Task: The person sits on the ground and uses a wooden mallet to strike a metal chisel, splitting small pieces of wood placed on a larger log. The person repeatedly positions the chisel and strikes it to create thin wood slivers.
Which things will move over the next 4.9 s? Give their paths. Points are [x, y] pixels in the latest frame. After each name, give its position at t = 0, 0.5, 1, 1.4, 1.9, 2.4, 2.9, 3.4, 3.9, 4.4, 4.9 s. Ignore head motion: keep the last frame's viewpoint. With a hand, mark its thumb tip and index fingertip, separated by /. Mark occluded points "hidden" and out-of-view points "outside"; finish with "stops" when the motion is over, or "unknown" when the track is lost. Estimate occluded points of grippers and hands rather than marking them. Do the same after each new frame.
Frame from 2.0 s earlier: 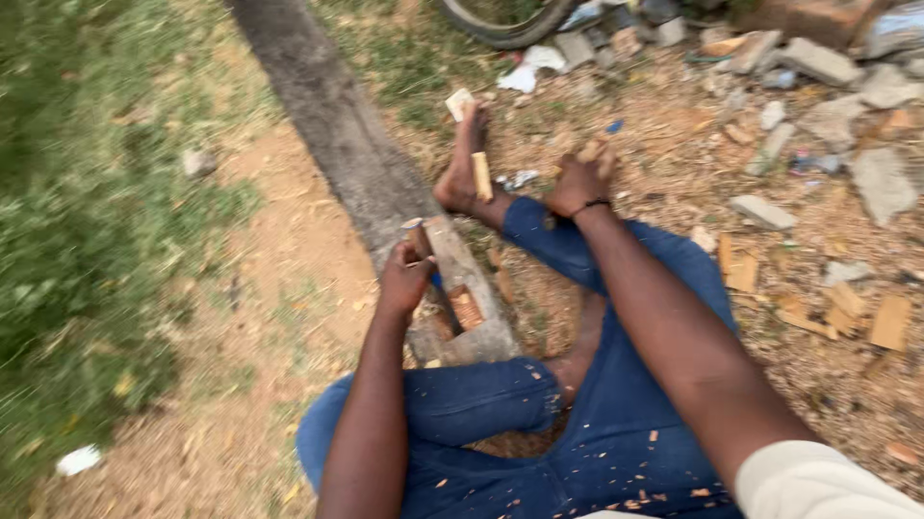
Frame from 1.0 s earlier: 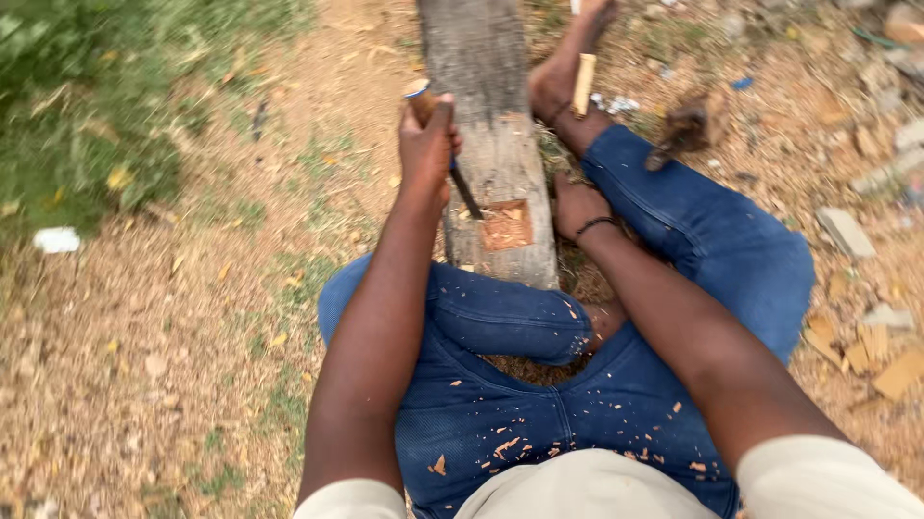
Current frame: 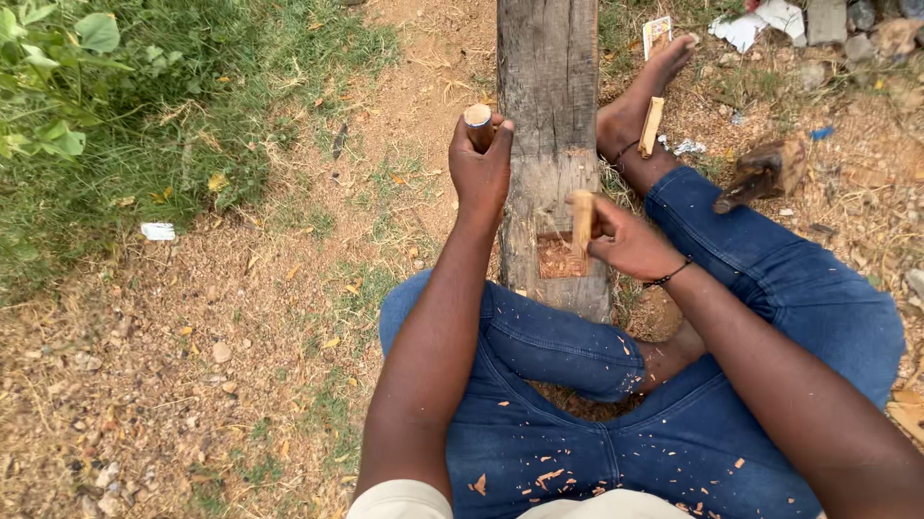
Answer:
metal chisel with wooden handle: [481, 137] [488, 138] [488, 138] [485, 136] [499, 130] [523, 198] [506, 203] [528, 205] [537, 291] [569, 274] [565, 242]
small wood stick with dark band: [582, 223] [595, 210] [578, 221] [534, 258] [545, 290] [563, 276] [556, 281] [551, 290] [569, 272] stops
left hand: [508, 123]/[499, 121] [515, 126]/[506, 125] [515, 129]/[507, 125] [513, 127]/[505, 124] [530, 118]/[520, 116] [564, 189]/[551, 196] [541, 182]/[531, 195] [570, 190]/[556, 193] [561, 284]/[551, 284] [585, 283]/[576, 239] [615, 245]/[588, 248]
right hand: [583, 249]/[569, 207] [592, 219]/[598, 203] [593, 240]/[569, 214] [561, 297]/[532, 273] [555, 292]/[537, 286] [659, 202]/[662, 179] [578, 281]/[563, 265] [556, 300]/[539, 282] [758, 137]/[785, 140] [746, 159]/[766, 156] [710, 230]/[717, 235]

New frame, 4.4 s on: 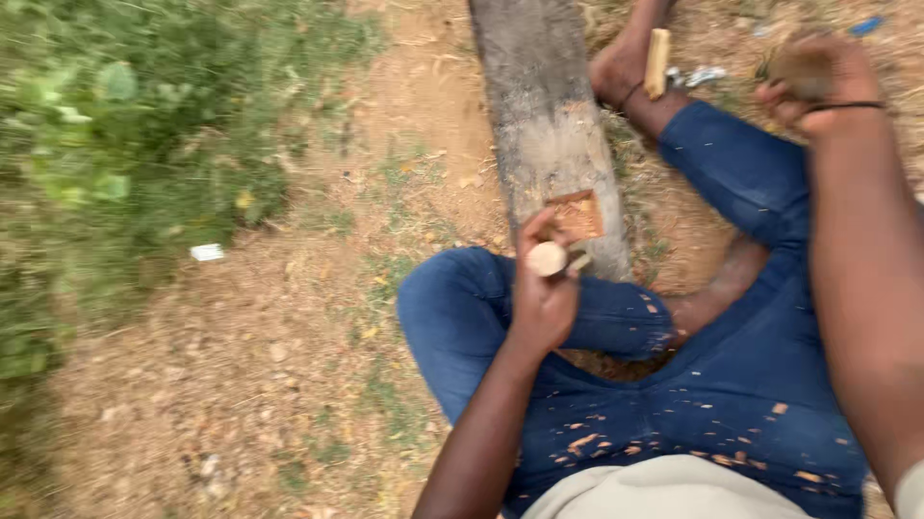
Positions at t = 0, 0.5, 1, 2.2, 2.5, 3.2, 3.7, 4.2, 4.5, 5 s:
metal chisel with wooden handle: [554, 262] [544, 229] [586, 243] [602, 253] [604, 245] [610, 255] [593, 240] [620, 244] [608, 242] [623, 245]
wooden mallet: [803, 72] [767, 85] [830, 82] [774, 94] [832, 102] [647, 180] [853, 215] [748, 184] [691, 168] [774, 169]
left hand: [574, 268]/[555, 224] [597, 225]/[570, 231] [636, 248]/[610, 246] [652, 259]/[625, 257] [649, 251]/[621, 249] [639, 262]/[626, 246] [633, 248]/[617, 239] [660, 252]/[640, 243] [646, 256]/[630, 247] [667, 254]/[644, 252]
right hand: [770, 77]/[796, 68] [724, 177]/[734, 181] [736, 165]/[765, 174] [712, 182]/[734, 187] [744, 172]/[767, 185] [710, 197]/[737, 163] [757, 210]/[793, 201] [702, 241]/[718, 210] [737, 220]/[762, 170] [739, 164]/[775, 131]

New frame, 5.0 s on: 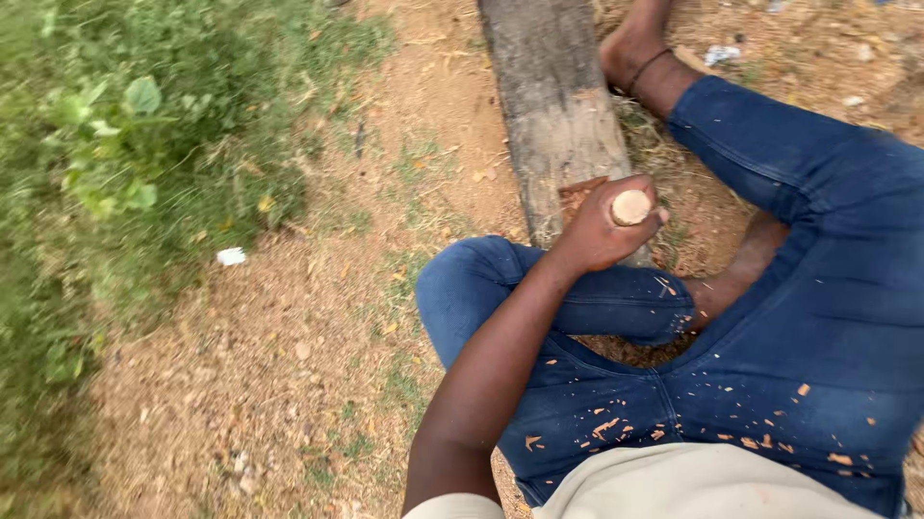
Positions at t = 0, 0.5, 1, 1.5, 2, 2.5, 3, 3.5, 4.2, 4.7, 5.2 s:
metal chisel with wooden handle: [624, 212] [623, 212] [610, 203] [551, 176] [563, 209] [559, 262] [549, 274] [556, 273] [559, 276] stops
wooden mallet: [770, 117] [864, 108] [707, 142] outside [923, 33] [902, 63] [903, 99] [639, 195] [576, 253] [671, 90] [796, 71]
left hand: [669, 216]/[645, 217] [660, 218]/[641, 216] [648, 210]/[629, 204] [551, 136]/[545, 136] [599, 210]/[578, 211] [580, 255]/[566, 275] [573, 260]/[560, 279] [587, 256]/[584, 260] [589, 258]/[579, 252] [582, 257]/[572, 274] [579, 262]/[567, 282]
right hand: [734, 118]/[768, 81] [716, 154]/[741, 121] [727, 168]/[754, 129] [883, 77]/outside [912, 62]/outside [859, 93]/[875, 83] [888, 117]/[868, 89] [648, 244]/[653, 197] [616, 215]/[590, 202] [643, 197]/[692, 89] [675, 144]/[699, 136]

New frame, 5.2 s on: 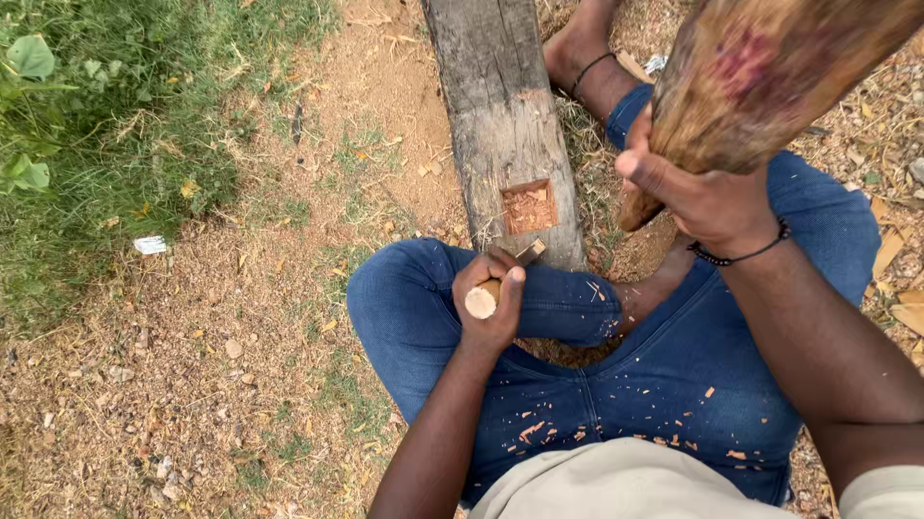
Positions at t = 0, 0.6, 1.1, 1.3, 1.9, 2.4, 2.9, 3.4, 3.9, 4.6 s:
metal chisel with wooden handle: [498, 285] [513, 264] [512, 253] [512, 248] hidden hidden hidden [484, 212] [533, 238] [509, 216]
wooden mallet: [736, 94] [497, 209] [518, 216] [491, 125] [531, 246] [537, 222] [547, 242] [641, 131] [764, 122] [746, 114]
small wood stick with dark band: [531, 251] [531, 251] [531, 251] [531, 251] [531, 251] [531, 251] [531, 251] [531, 251] [524, 245] [515, 238]
left hand: [520, 266]/[508, 286] [495, 234]/[515, 222] [549, 253]/[548, 227] [543, 239]/[534, 227] [553, 242]/[547, 222] [548, 205]/[548, 196] [561, 216]/[558, 217] [475, 173]/[472, 185] [548, 255]/[535, 236] [511, 232]/[503, 223]
right hand: [616, 157]/[641, 150] [572, 186]/[565, 167] [599, 202]/[594, 166] [606, 218]/[593, 159] [605, 210]/[592, 190] [626, 196]/[627, 176] [657, 231]/[660, 185] [619, 198]/[633, 166] [740, 132]/[736, 143] [720, 137]/[721, 148]

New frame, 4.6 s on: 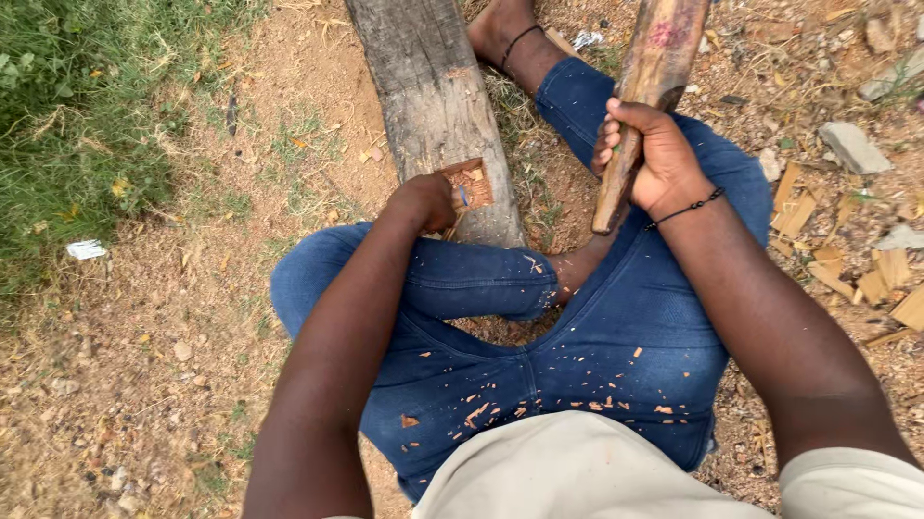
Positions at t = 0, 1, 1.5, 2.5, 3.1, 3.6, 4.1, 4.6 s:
metal chisel with wooden handle: [440, 203] [418, 155] [408, 156] [417, 210] [436, 194] [458, 172] [428, 168] [443, 159]
wooden mallet: [650, 87] [588, 216] [605, 241] stops
small wood stick with dark band: [450, 226] [470, 151] [455, 148] stops
small pale wood stick: [560, 42] [560, 42] [560, 42] outside [536, 37] [491, 142] [485, 218] [488, 235]
left hand: [443, 219]/[436, 211] [453, 148]/[464, 110] [436, 138]/[440, 103] [456, 206]/[448, 195] [456, 202]/[448, 185] [487, 170]/[482, 129] [461, 163]/[452, 119] [485, 155]/[483, 109]
right hand: [612, 106]/[616, 117] [570, 239]/[572, 235] [631, 51]/[636, 42] [613, 18]/outside [575, 41]/[579, 29] [491, 172]/[494, 136] [500, 188]/[499, 191] [493, 232]/[494, 222]

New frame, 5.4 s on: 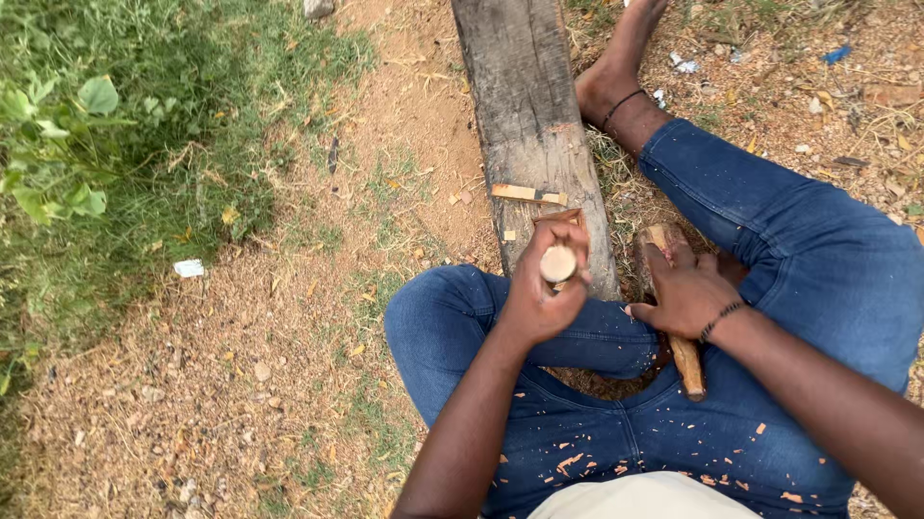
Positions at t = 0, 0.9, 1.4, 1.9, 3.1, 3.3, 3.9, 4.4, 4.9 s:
metal chisel with wooden handle: [557, 274] [523, 264] [576, 236] [581, 274] [591, 275] [600, 270] [575, 270] [541, 249] [496, 307]
wooden mallet: [676, 303] [694, 220] [687, 222] [844, 214] [726, 158] [904, 150] outside [639, 222] [735, 153]
small pale wood stick: hidden [599, 269] [560, 285] stops
left hand: [591, 271]/[583, 251] [589, 283]/[583, 263] [618, 239]/[595, 220] [627, 264]/[600, 272] [640, 272]/[612, 276] [646, 268]/[617, 274] [617, 255]/[589, 268] [592, 254]/[563, 212] [517, 293]/[492, 298]
right hand: [634, 315]/[653, 244] [698, 274]/[691, 259] [698, 282]/[688, 262] [730, 265]/[748, 248] [713, 237]/[742, 202] [739, 240]/[760, 209] [777, 208]/[810, 197] [702, 245]/[721, 228] [702, 233]/[745, 200]

